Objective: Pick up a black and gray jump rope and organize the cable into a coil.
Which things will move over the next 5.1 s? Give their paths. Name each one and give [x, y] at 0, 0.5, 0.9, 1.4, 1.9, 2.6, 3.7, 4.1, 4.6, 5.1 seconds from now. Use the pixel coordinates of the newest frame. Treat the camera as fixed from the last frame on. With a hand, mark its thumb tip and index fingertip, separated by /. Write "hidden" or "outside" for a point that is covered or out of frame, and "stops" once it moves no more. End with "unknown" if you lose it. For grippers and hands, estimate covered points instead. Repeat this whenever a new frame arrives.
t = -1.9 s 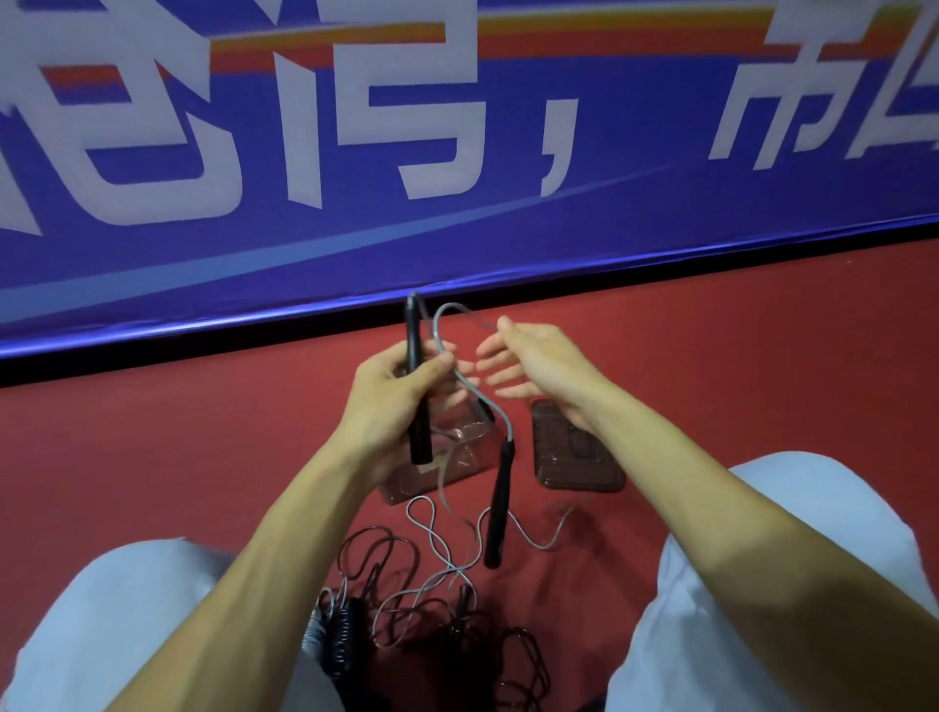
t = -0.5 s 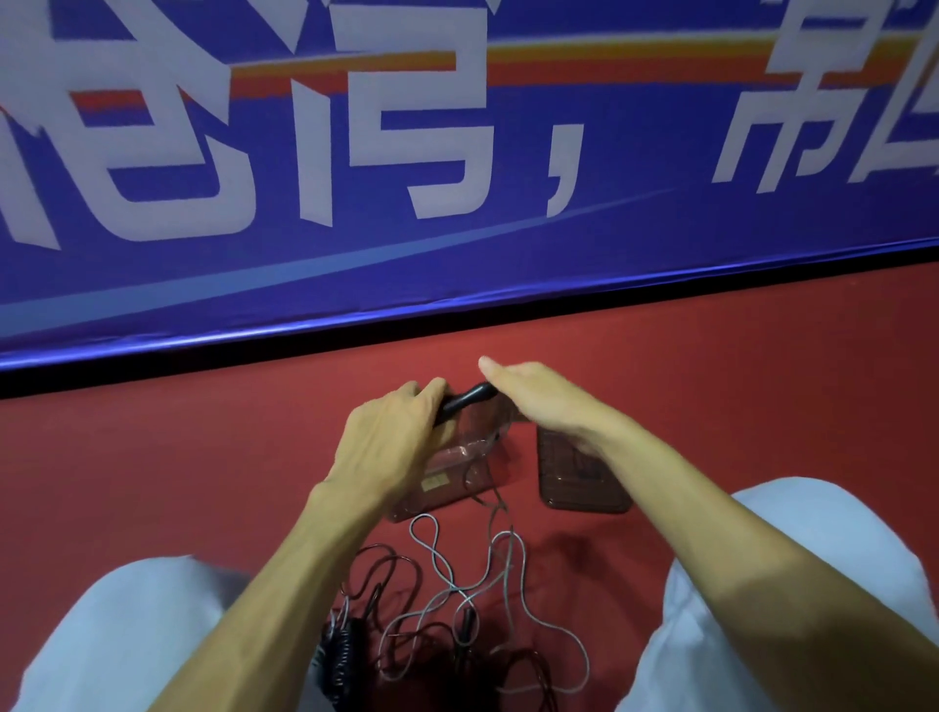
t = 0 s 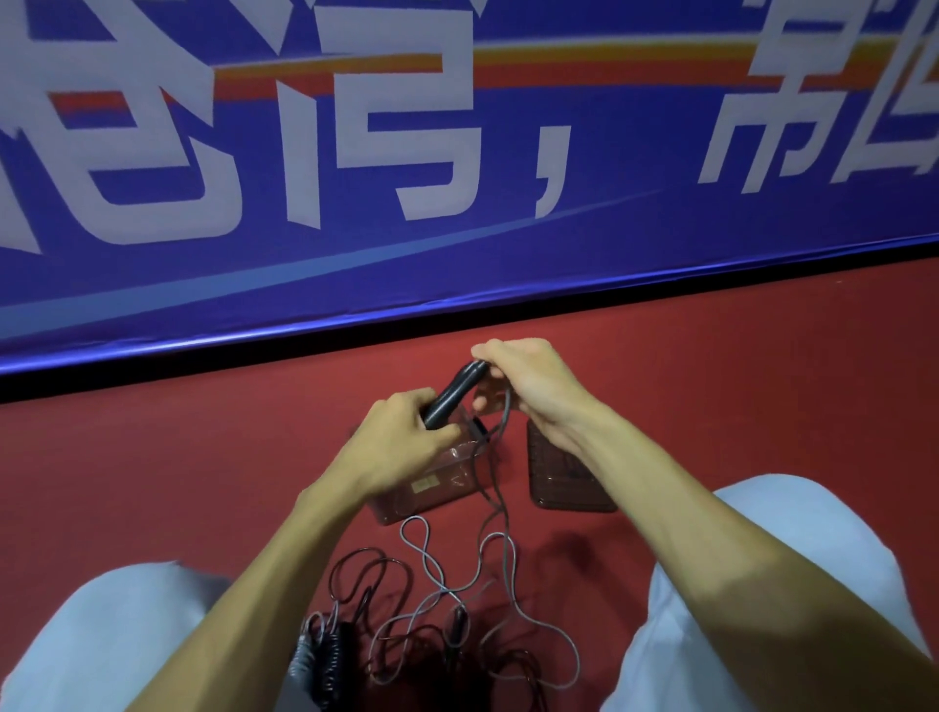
gray jump rope with black handles: [452, 399] [455, 393] [414, 363] [296, 344] [400, 377] [503, 396] [472, 443] [454, 444] [452, 433] [406, 390]
left hand: [454, 426]/[432, 432] [445, 415]/[435, 424] [438, 367]/[423, 393] [316, 326]/[325, 353] [419, 386]/[387, 399] [471, 379]/[440, 435] [435, 423]/[418, 449] [430, 420]/[411, 445] [437, 466]/[435, 452] [391, 398]/[413, 369]
right hand: [473, 351]/[480, 369] [501, 321]/[506, 354] [467, 317]/[479, 370] [415, 462]/[428, 477] [455, 385]/[443, 383] [518, 315]/[544, 340] [480, 399]/[475, 401] [449, 396]/[460, 413] [461, 387]/[475, 408] [438, 457]/[420, 439]

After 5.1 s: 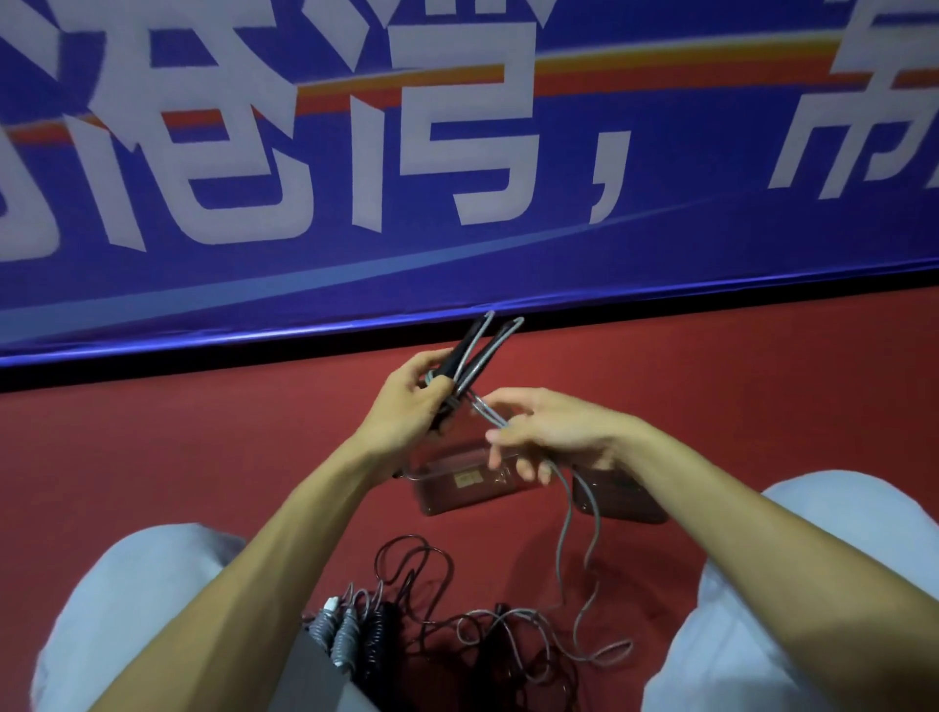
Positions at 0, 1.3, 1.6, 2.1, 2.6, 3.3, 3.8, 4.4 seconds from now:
gray jump rope with black handles: [461, 376] [523, 428] [515, 403] [490, 380] [477, 394] [537, 442] [493, 370] [490, 413]
left hand: [447, 383]/[468, 358] [500, 458]/[519, 449] [481, 443]/[514, 399] [494, 402]/[484, 387] [491, 423]/[466, 403] [516, 461]/[514, 459] [485, 373]/[501, 361] [490, 435]/[477, 400]
right hand: [489, 441]/[472, 423] [510, 401]/[532, 409] [525, 340]/[517, 381] [515, 448]/[521, 448] [520, 419]/[524, 428] [541, 350]/[545, 360] [507, 416]/[516, 425] [549, 425]/[518, 430]

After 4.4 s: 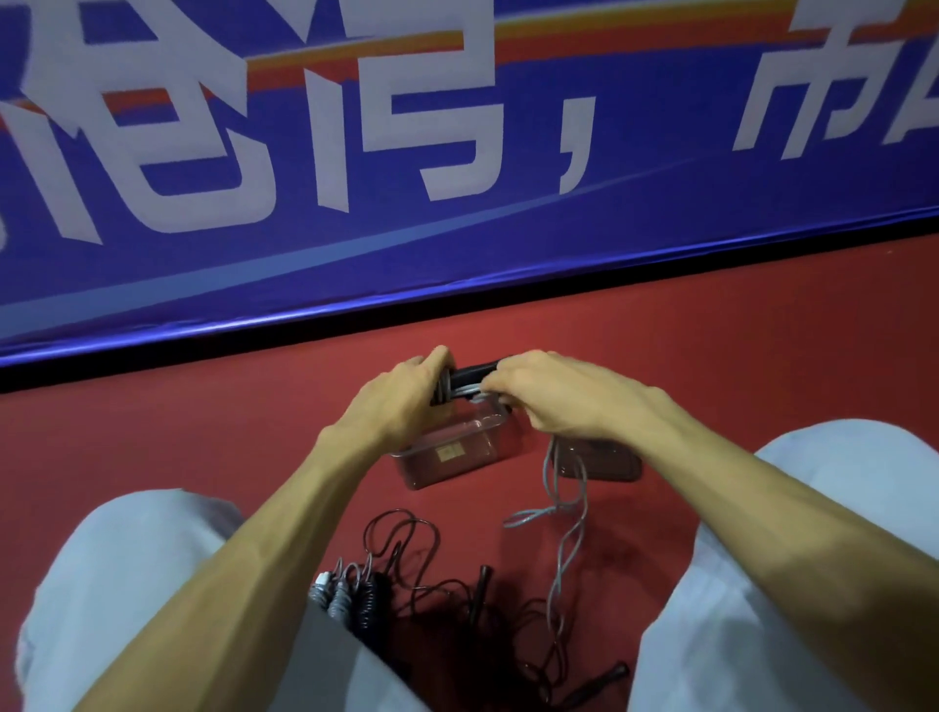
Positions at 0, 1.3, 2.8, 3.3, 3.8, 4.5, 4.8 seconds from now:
gray jump rope with black handles: [458, 385] [449, 345] [433, 343] [424, 380] [479, 420] [452, 364] [428, 351]
left hand: [459, 405]/[445, 373] [451, 354]/[450, 347] [440, 335]/[454, 328] [431, 391]/[424, 360] [475, 443]/[512, 408] [459, 348]/[471, 315] [434, 328]/[445, 312]
right hand: [513, 392]/[485, 398] [511, 420]/[516, 424] [480, 412]/[464, 407] [477, 407]/[478, 405] [498, 362]/[502, 370] [494, 349]/[488, 372] [484, 380]/[472, 388]

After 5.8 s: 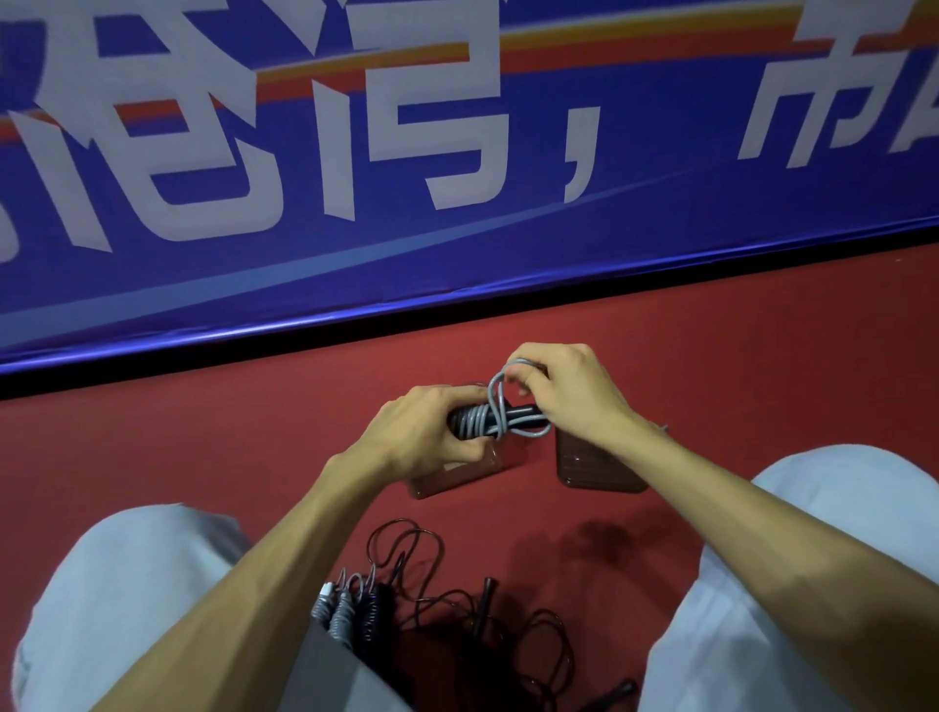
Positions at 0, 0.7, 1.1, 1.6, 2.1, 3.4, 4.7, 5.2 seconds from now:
gray jump rope with black handles: [478, 421] [463, 386] [450, 391] [445, 405] [486, 441] [440, 407] [469, 421] [443, 407]
left hand: [482, 441]/[506, 399] [471, 364]/[488, 337] [469, 362]/[475, 354] [468, 406]/[443, 393] [497, 465]/[496, 443] [447, 374]/[458, 368] [486, 387]/[495, 349] [460, 360]/[469, 343]
right hand: [508, 365]/[504, 378] [501, 357]/[514, 396] [489, 386]/[494, 405] [491, 420]/[500, 423] [493, 413]/[501, 402] [501, 392]/[497, 405] [525, 373]/[527, 390] [509, 381]/[521, 413]

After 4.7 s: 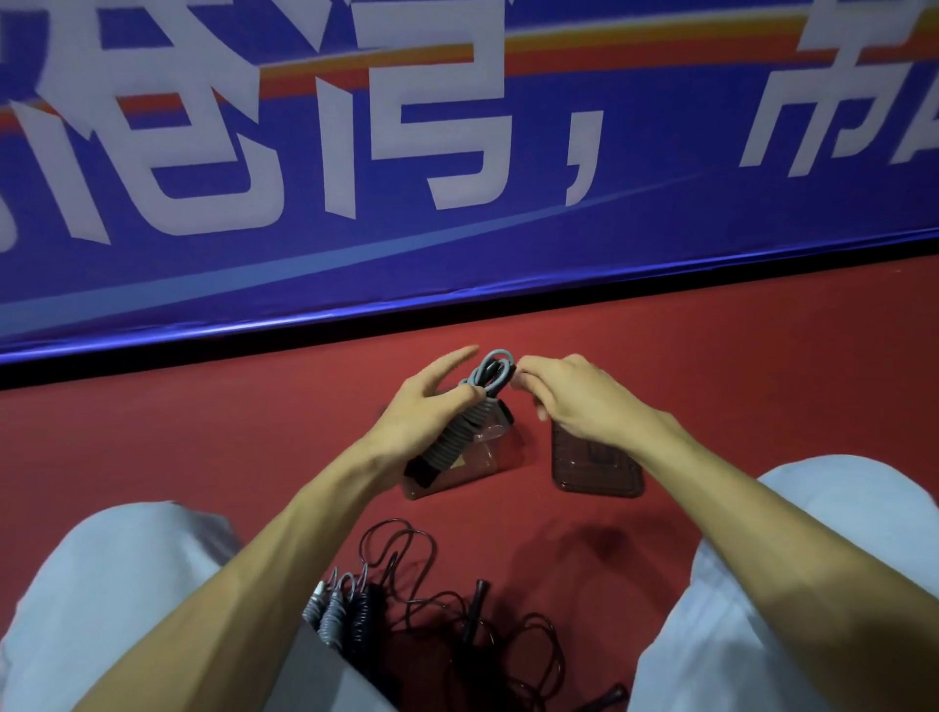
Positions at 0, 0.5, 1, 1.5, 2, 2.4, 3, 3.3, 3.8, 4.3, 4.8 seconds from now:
gray jump rope with black handles: [464, 423] [437, 408] [449, 403] [480, 446] [457, 423] [453, 406] [465, 411] [457, 406] [459, 408] [459, 403] [472, 416]
left hand: [481, 389]/[491, 351] [456, 361]/[465, 344] [467, 411]/[466, 379] [521, 455]/[495, 458] [477, 382]/[496, 354] [461, 354]/[483, 353] [475, 356]/[493, 353] [468, 351]/[484, 333] [472, 354]/[488, 335] [470, 350]/[486, 332] [491, 370]/[498, 333]
right hand: [521, 375]/[522, 392] [505, 383]/[516, 416] [482, 411]/[499, 428] [495, 393]/[492, 402] [496, 362]/[508, 402] [505, 340]/[506, 320] [505, 341]/[511, 312] [495, 346]/[493, 329] [490, 356]/[492, 311] [504, 340]/[498, 329] [501, 352]/[506, 349]

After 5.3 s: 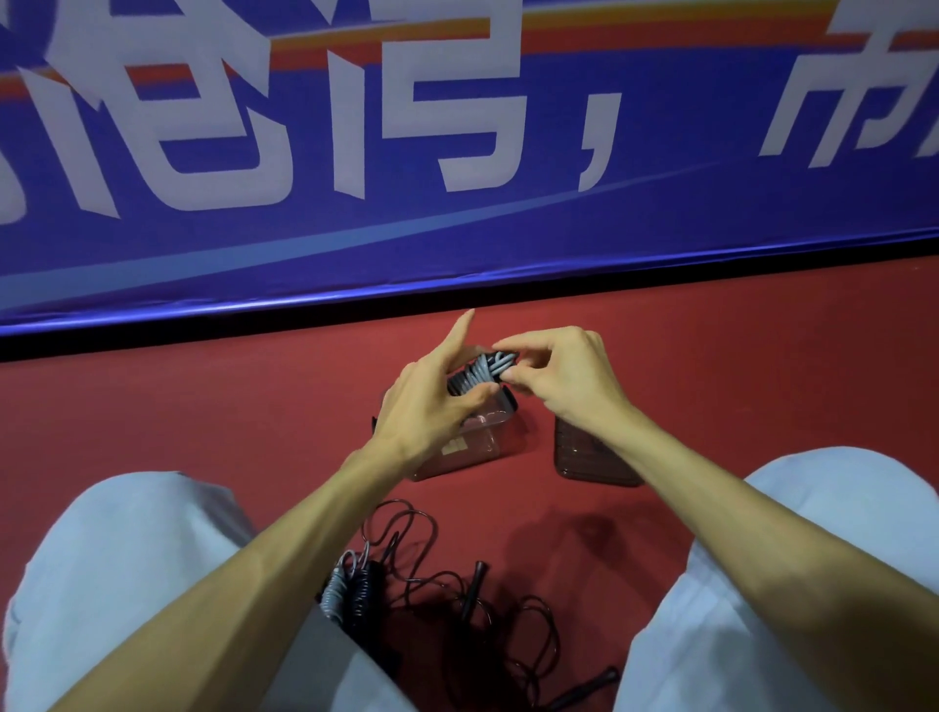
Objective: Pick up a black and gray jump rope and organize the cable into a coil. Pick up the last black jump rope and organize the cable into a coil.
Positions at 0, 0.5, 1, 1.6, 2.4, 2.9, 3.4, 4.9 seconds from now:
gray jump rope with black handles: [469, 382] [468, 392] [473, 398] [453, 414] [348, 533] hidden hidden [345, 560]
black jump rope: [471, 598] [471, 598] [471, 598] [471, 598] [471, 598] [464, 585] [457, 573] [473, 519]
left hand: [502, 387]/[478, 302] [486, 401]/[484, 330] [486, 412]/[489, 368] [480, 381]/[486, 362] [364, 526]/[350, 526] unknown
right hand: [505, 371]/[493, 342] [488, 395]/[496, 396] [487, 395]/[506, 407] [512, 335]/[504, 346] [414, 478]/[413, 479] unknown

